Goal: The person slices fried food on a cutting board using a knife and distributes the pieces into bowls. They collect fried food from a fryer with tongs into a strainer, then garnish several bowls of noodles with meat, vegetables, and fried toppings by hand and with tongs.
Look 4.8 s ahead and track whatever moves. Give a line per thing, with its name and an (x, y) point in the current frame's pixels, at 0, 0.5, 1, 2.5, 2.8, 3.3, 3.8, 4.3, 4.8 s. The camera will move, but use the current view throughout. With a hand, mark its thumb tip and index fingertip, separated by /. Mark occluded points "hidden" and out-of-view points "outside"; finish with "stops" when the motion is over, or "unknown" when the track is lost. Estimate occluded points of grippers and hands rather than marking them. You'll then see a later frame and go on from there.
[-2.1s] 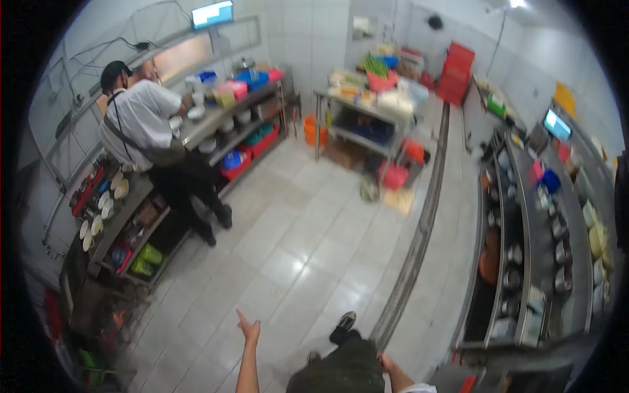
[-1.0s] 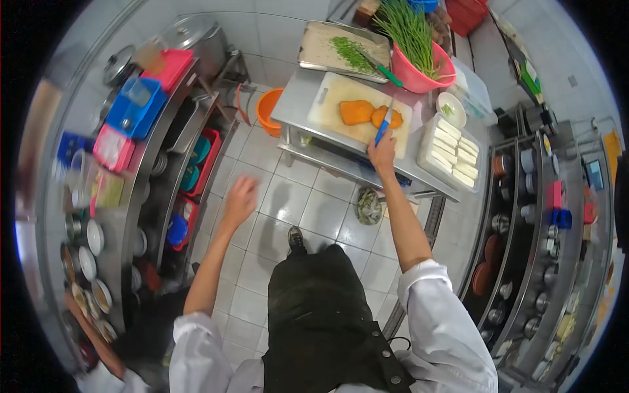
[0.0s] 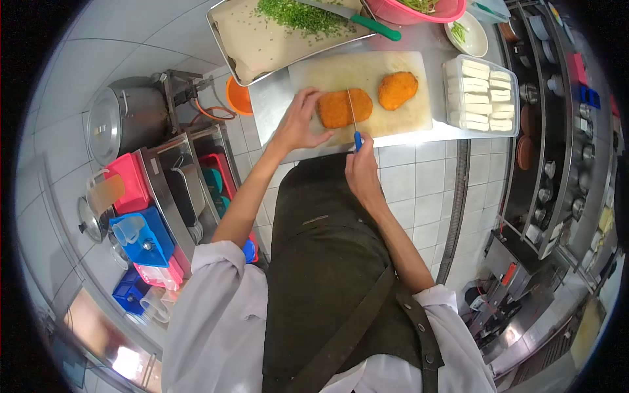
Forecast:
blue-handled knife: (355, 126) (348, 118) (362, 173) (338, 125) (334, 122) (345, 158) (370, 123) (376, 126) (405, 147)
breaded fried cutlet: (344, 108) (345, 107) (346, 107) (349, 108) (348, 108) (350, 110) (357, 110) (359, 109) (363, 108)
left hand: (332, 127)/(327, 91) (330, 125)/(325, 92) (329, 124)/(324, 93) (327, 123)/(324, 101) (326, 123)/(324, 101) (327, 124)/(324, 104) (357, 124)/(347, 89) (358, 124)/(349, 91) (366, 125)/(355, 88)
right hand: (357, 145)/(365, 129) (351, 140)/(357, 136) (364, 186)/(371, 186) (340, 138)/(349, 139) (334, 134)/(343, 135) (348, 175)/(356, 176) (370, 130)/(379, 133) (369, 135)/(376, 135) (397, 156)/(403, 156)

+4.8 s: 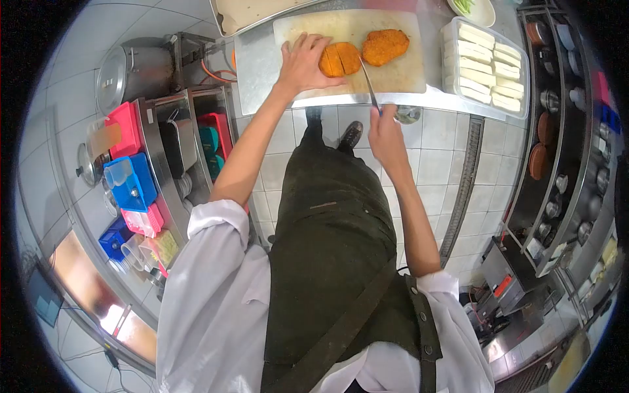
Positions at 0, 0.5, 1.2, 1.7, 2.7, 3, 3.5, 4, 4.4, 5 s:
blue-handled knife: (371, 91) (356, 68) (408, 71) (388, 56) (381, 58) (384, 84) (379, 61) (372, 59) (380, 93) (384, 59)
breaded fried cutlet: (340, 59) (342, 59) (319, 58) stops
left hand: (342, 77)/(332, 39) (346, 73)/(337, 40) (378, 64)/(368, 23) (369, 57)/(367, 28) (366, 56)/(363, 29) (364, 58)/(363, 31) (363, 60)/(358, 37) (365, 58)/(360, 38) (364, 59)/(360, 35) (373, 56)/(369, 28)
right hand: (372, 110)/(380, 112) (355, 75)/(366, 78) (408, 86)/(415, 91) (387, 64)/(395, 68) (378, 67)/(387, 71) (383, 94)/(391, 98) (379, 70)/(389, 77) (371, 69)/(380, 74) (382, 106)/(389, 111) (382, 66)/(392, 71)

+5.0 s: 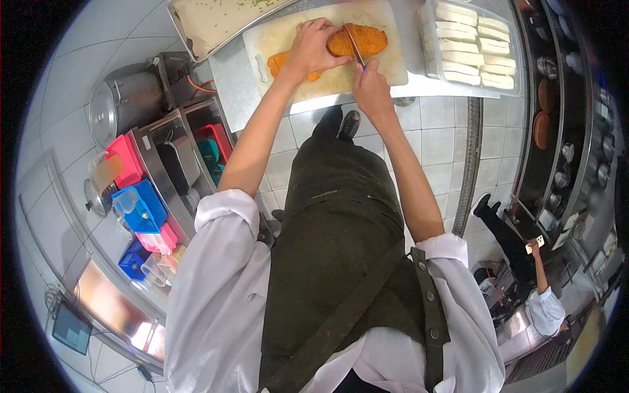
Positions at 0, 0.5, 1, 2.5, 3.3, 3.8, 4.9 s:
blue-handled knife: (359, 56) (370, 90) (376, 56) (388, 81) (410, 54) (415, 76) (404, 78)
breaded fried cutlet: (357, 41) (357, 41) (364, 40) (372, 42) (353, 41) (355, 39) (363, 47)
left hand: (348, 54)/(338, 26) (346, 54)/(337, 26) (364, 55)/(356, 19) (372, 58)/(367, 26) (294, 113)/(294, 101) (384, 53)/(395, 33) (389, 60)/(387, 40)
right hand: (358, 64)/(370, 67) (375, 105)/(384, 109) (374, 66)/(384, 71) (387, 93)/(395, 98) (406, 68)/(414, 64) (424, 95)/(425, 91) (418, 84)/(416, 78)

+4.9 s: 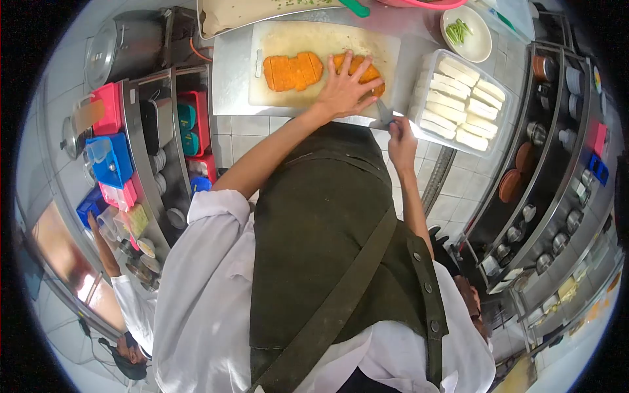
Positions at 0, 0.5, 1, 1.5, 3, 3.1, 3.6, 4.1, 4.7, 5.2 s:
blue-handled knife: (384, 114) (375, 104) (364, 104) (380, 87) (374, 82) (379, 77) (371, 78) (381, 81) hidden hidden
breaded fried cutlet: (359, 74) (357, 80) (353, 81) (365, 70) (363, 63) (367, 62) (360, 60) (365, 61) (362, 61) (355, 61)
left hand: (377, 95)/(382, 76) (363, 103)/(380, 91) (355, 104)/(373, 92) (366, 99)/(378, 88) (369, 78)/(360, 52) (371, 79)/(362, 53) (368, 76)/(360, 53) (368, 73)/(354, 46) (371, 71)/(360, 47) (378, 71)/(360, 41)
right hand: (395, 123)/(395, 117) (379, 106)/(380, 100) (367, 106)/(367, 100) (372, 93)/(374, 88) (367, 81)/(375, 87) (368, 82)/(377, 87) (359, 82)/(371, 81) (366, 82)/(382, 84) (354, 83)/(371, 72) (318, 99)/(334, 84)

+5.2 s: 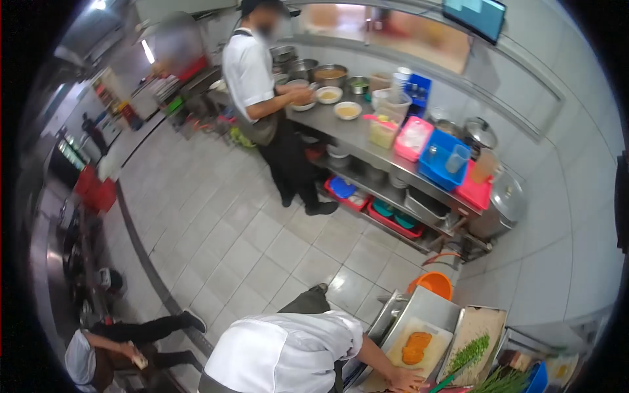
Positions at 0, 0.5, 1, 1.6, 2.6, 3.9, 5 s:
blue-handled knife: hidden hidden (426, 230) (403, 110) (400, 67) (320, 88) (319, 88)
breaded fried cutlet: (409, 384) (422, 369) (432, 218) (400, 100) (390, 61) (310, 92) (302, 99)
left hand: outside/(421, 390) (414, 375)/(435, 369) (430, 219)/(444, 199) (399, 99)/(399, 85) (392, 61)/(385, 50) (314, 87)/(304, 86) (308, 94)/(300, 93)
right hand: (401, 365)/(402, 372) (415, 347)/(414, 355) (424, 224)/(426, 234) (400, 108)/(405, 110) (395, 67)/(401, 68) (318, 87)/(323, 86) (323, 84)/(324, 82)

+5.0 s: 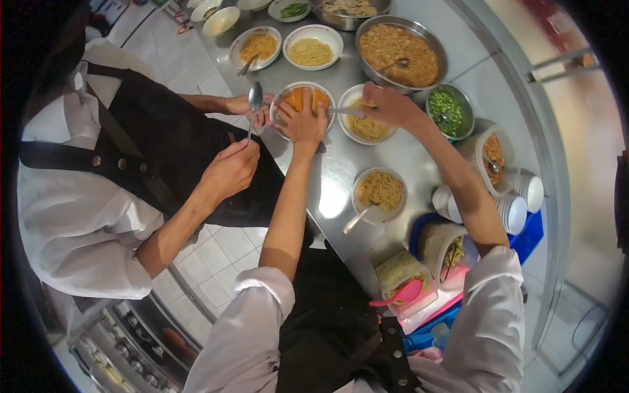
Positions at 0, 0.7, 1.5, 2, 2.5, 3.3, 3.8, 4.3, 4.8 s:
blue-handled knife: (348, 111) (298, 359) outside outside outside outside outside (276, 333) (320, 67)
breaded fried cutlet: outside outside outside outside outside outside outside (284, 304) (314, 53)
left hand: (320, 101)/(305, 87) (293, 307)/(302, 305) (287, 388)/(296, 390) outside outside outside outside (263, 339)/(277, 338) (314, 65)/(323, 46)
right hand: (363, 107)/(370, 97) (281, 358)/(298, 359) outside outside outside outside outside (273, 336)/(283, 335) (321, 69)/(329, 63)

